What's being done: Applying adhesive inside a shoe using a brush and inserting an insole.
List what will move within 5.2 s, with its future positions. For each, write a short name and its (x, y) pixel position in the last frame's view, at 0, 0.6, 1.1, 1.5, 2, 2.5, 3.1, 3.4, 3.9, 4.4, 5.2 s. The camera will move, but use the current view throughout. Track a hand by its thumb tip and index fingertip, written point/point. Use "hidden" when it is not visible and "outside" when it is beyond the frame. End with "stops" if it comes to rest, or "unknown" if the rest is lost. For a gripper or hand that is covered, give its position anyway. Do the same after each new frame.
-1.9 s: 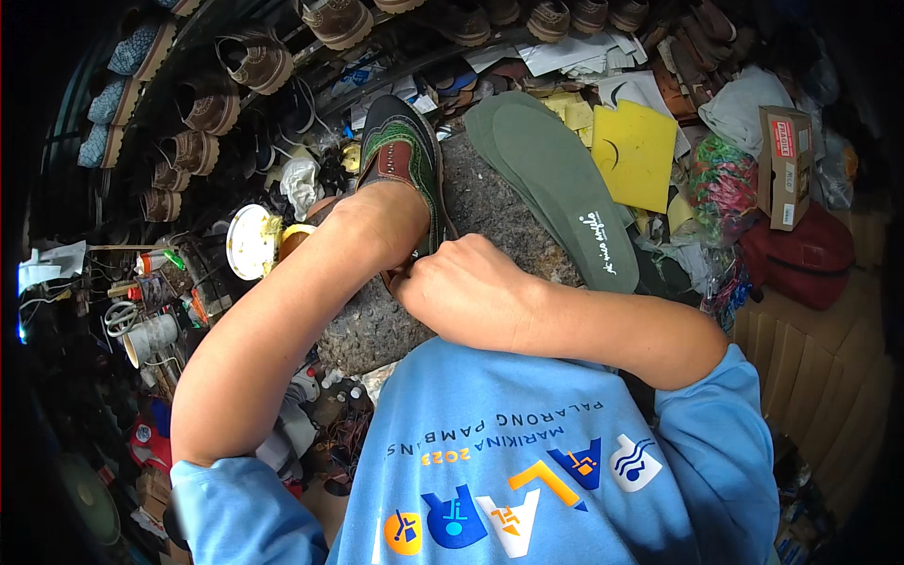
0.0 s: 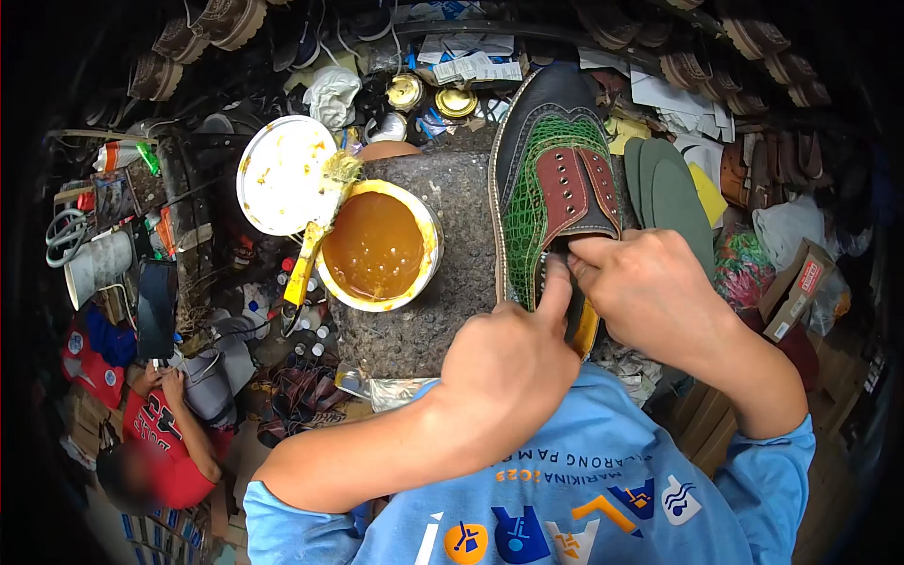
green, brown and black brogue shoe: (557, 198) (547, 182) (540, 177) (535, 166) (540, 170) (552, 194) (536, 200) (542, 204) (561, 216) (559, 218) (578, 289)
yellow-handled glue brush: (316, 233) (316, 233) (316, 233) (316, 233) (316, 233) (316, 233) (316, 233) (316, 233) (316, 233) (316, 233) (197, 231)
left hand: (541, 345)/(531, 322) (488, 319)/(485, 283) (449, 301)/(475, 247) (484, 256)/(484, 247) (477, 262)/(472, 259) (494, 285)/(530, 251) (504, 350)/(507, 345) (509, 361)/(514, 351) (320, 308)/(310, 285) (280, 287)/(271, 269) (121, 318)/(124, 280)
right hand: (600, 291)/(602, 282) (555, 335)/(559, 331) (531, 340)/(530, 335) (530, 328)/(524, 322) (530, 323)/(523, 317) (554, 327)/(552, 318) (575, 284)/(581, 282) (590, 303)/(594, 297) (569, 381)/(567, 370) (588, 377)/(590, 349) (572, 270)/(590, 253)

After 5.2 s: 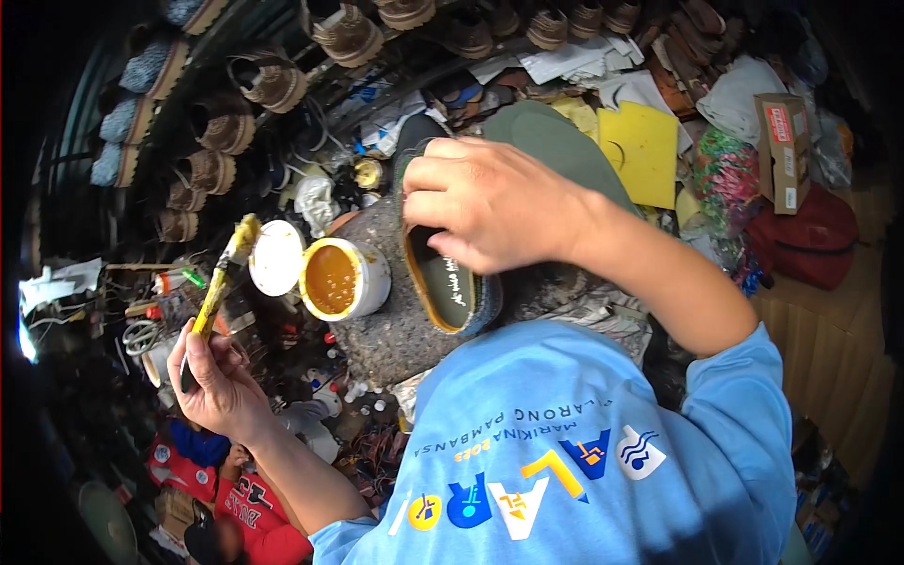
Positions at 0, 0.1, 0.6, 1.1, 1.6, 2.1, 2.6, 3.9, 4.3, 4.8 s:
green, brown and black brogue shoe: (445, 247) (443, 242) (429, 233) (432, 233) (437, 232) (429, 232) (440, 230) (424, 226) (433, 238) (433, 236)
yellow-handled glue brush: (219, 285) (215, 302) (301, 295) (313, 374) (283, 300) (268, 369) (161, 355) (433, 281) (431, 278) (440, 291)
left hand: (187, 340)/(188, 325) (179, 342)/(180, 333) (287, 288)/(287, 294) (262, 337)/(277, 347) (248, 295)/(260, 302) (204, 345)/(223, 355) (124, 398)/(127, 364) (427, 307)/(432, 292) (431, 311)/(433, 299) (442, 325)/(442, 318)
right hand: (440, 237)/(428, 218) (441, 222)/(435, 212) (426, 205)/(423, 198) (440, 212)/(432, 210) (446, 217)/(430, 223) (441, 215)/(422, 218) (453, 210)/(432, 218) (442, 219)/(421, 222) (435, 221)/(416, 227) (433, 226)/(414, 229)

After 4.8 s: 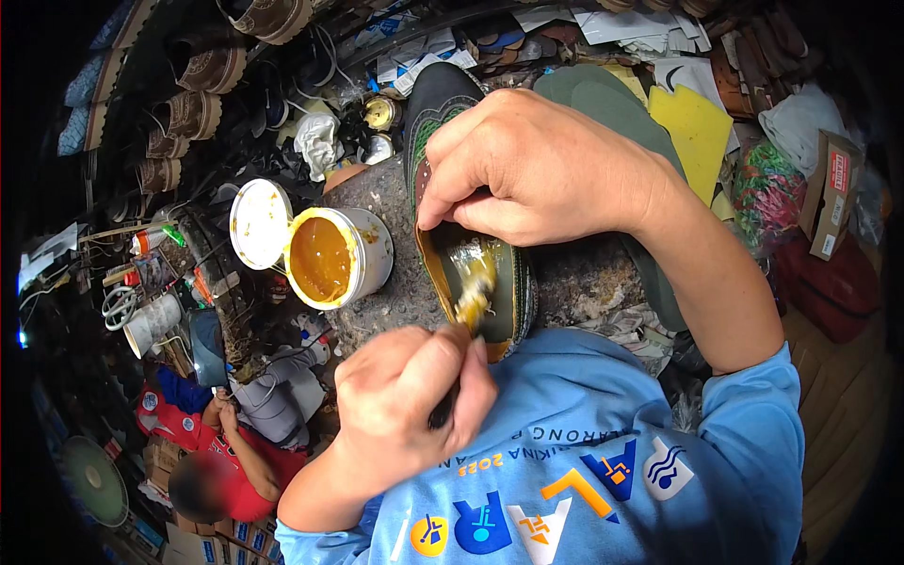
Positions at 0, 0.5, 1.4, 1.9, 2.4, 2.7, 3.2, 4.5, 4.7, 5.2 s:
green, brown and black brogue shoe: (463, 226) (452, 210) (456, 219) (447, 203) (448, 209) (450, 209) (449, 211) (487, 244) (479, 238) (454, 215)
yellow-handled glue brush: (468, 314) (464, 272) (451, 274) (430, 278) (440, 319) (445, 324) (440, 318) (439, 243) (464, 312) (471, 287)
left hand: (461, 345)/(464, 340) (466, 296)/(469, 289) (447, 290)/(450, 288) (449, 285)/(453, 272) (451, 320)/(461, 306) (445, 326)/(462, 308) (434, 330)/(454, 312) (412, 311)/(455, 277) (443, 389)/(477, 357) (471, 340)/(497, 308)
right hand: (464, 212)/(439, 212) (481, 209)/(451, 210) (482, 212)/(454, 212) (483, 209)/(456, 209) (484, 208)/(455, 206) (483, 206)/(455, 206) (484, 208)/(453, 209) (465, 207)/(435, 209) (470, 203)/(428, 211) (479, 210)/(452, 210)

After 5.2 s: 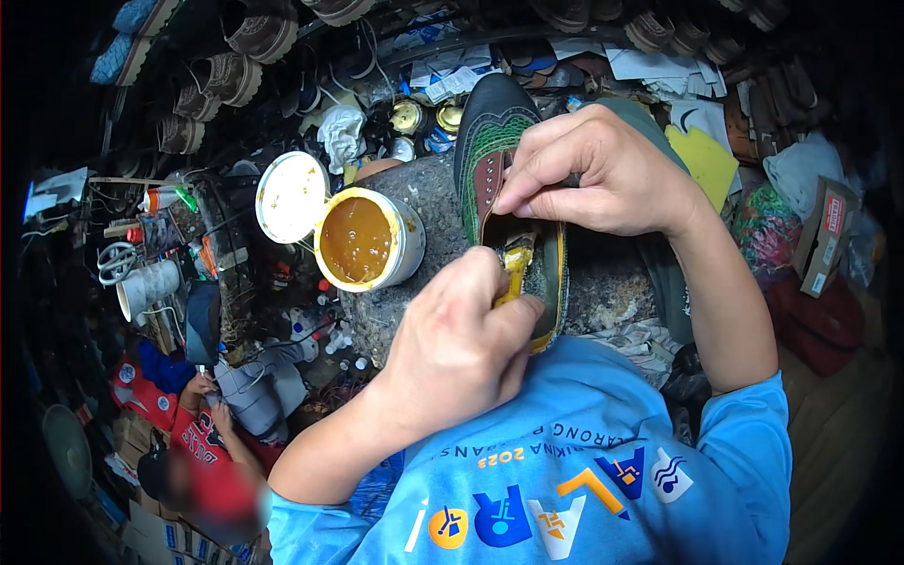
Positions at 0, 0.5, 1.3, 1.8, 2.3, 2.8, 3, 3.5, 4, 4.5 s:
yellow-handled glue brush: (510, 282) (509, 271) (515, 316) (509, 255) (512, 308) (491, 273) (256, 347) (218, 273) (230, 306) (230, 319)
left hand: (502, 335)/(534, 304) (494, 331)/(524, 308) (497, 377)/(512, 355) (509, 270)/(510, 272) (509, 313)/(510, 308) (421, 338)/(460, 300) (162, 378)/(179, 344) (166, 325)/(210, 370) (199, 364)/(211, 352) (215, 372)/(218, 351)
right hand: (530, 211)/(505, 207) (528, 210)/(502, 203) (515, 210)/(493, 205) (528, 211)/(506, 206) (533, 214)/(505, 205) (530, 215)/(504, 207) (522, 230)/(495, 220) (525, 334)/(550, 299) unknown

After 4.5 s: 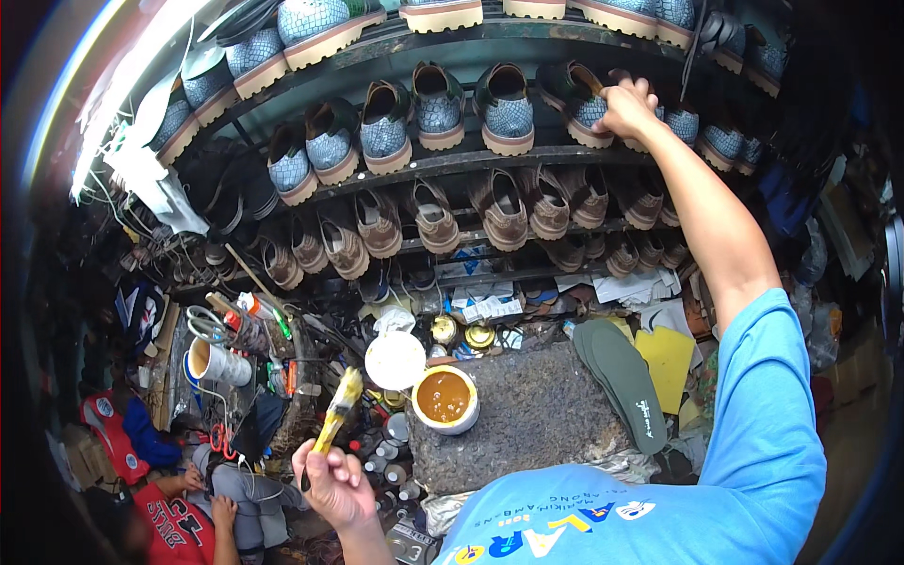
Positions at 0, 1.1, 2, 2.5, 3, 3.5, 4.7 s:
yellow-handled glue brush: (332, 421) (403, 448) (329, 377) (468, 391) (551, 391) (556, 410) (548, 425)
green, brown and black brogue shoe: (576, 102) (538, 385) (538, 386) (535, 380) (537, 380) (536, 387) (535, 388)
left hand: (303, 453)/(305, 441) (372, 417)/(371, 432) (250, 409)/(270, 373) (560, 406)/(553, 407) (550, 401)/(547, 396) (551, 418)/(550, 413) (549, 426)/(560, 416)
right hand: (599, 130)/(607, 103) (577, 467)/(572, 432) (562, 460)/(565, 407) (561, 462)/(575, 415) (564, 464)/(576, 413) (563, 465)/(574, 414) (565, 472)/(577, 419)

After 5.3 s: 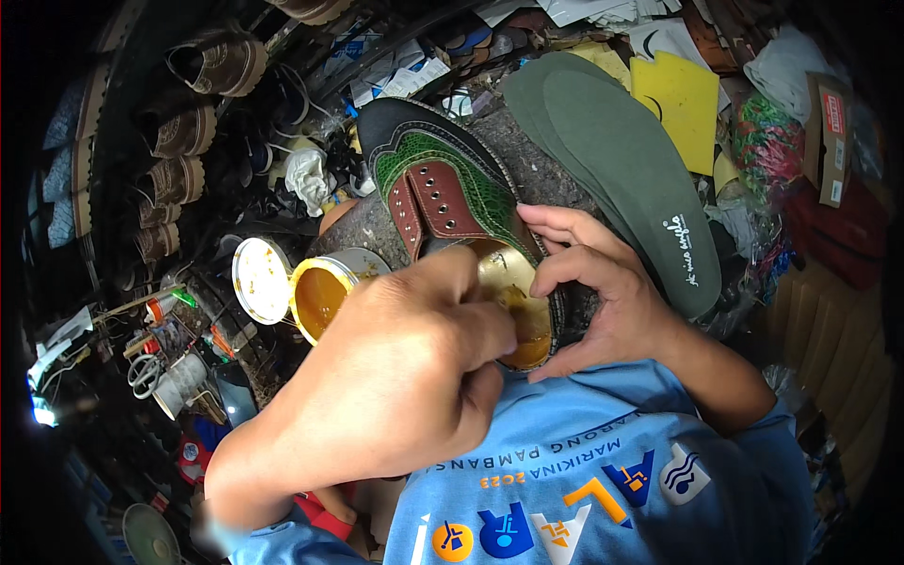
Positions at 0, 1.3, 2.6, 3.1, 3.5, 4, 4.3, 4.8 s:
yellow-handled glue brush: (511, 304) hidden hidden (462, 237) (471, 275) (484, 333) (453, 267) (469, 296)
green, brown and black brogue shoe: (459, 219) (481, 254) (433, 212) (455, 215) (433, 182) (469, 233) (466, 236) (477, 245)
left hand: (465, 365)/(510, 346) (452, 277)/(442, 275) (462, 239)/(457, 237) (474, 271)/(462, 265) (475, 310)/(472, 295) (497, 410)/(484, 399) (471, 328)/(463, 325) (483, 361)/(470, 361)
right hand: (535, 371)/(539, 290) (401, 208)/(393, 191) (406, 215)/(409, 197) (431, 190)/(433, 178) (454, 165)/(459, 154) (435, 184)/(430, 169) (419, 203)/(409, 188) (417, 233)/(409, 212)

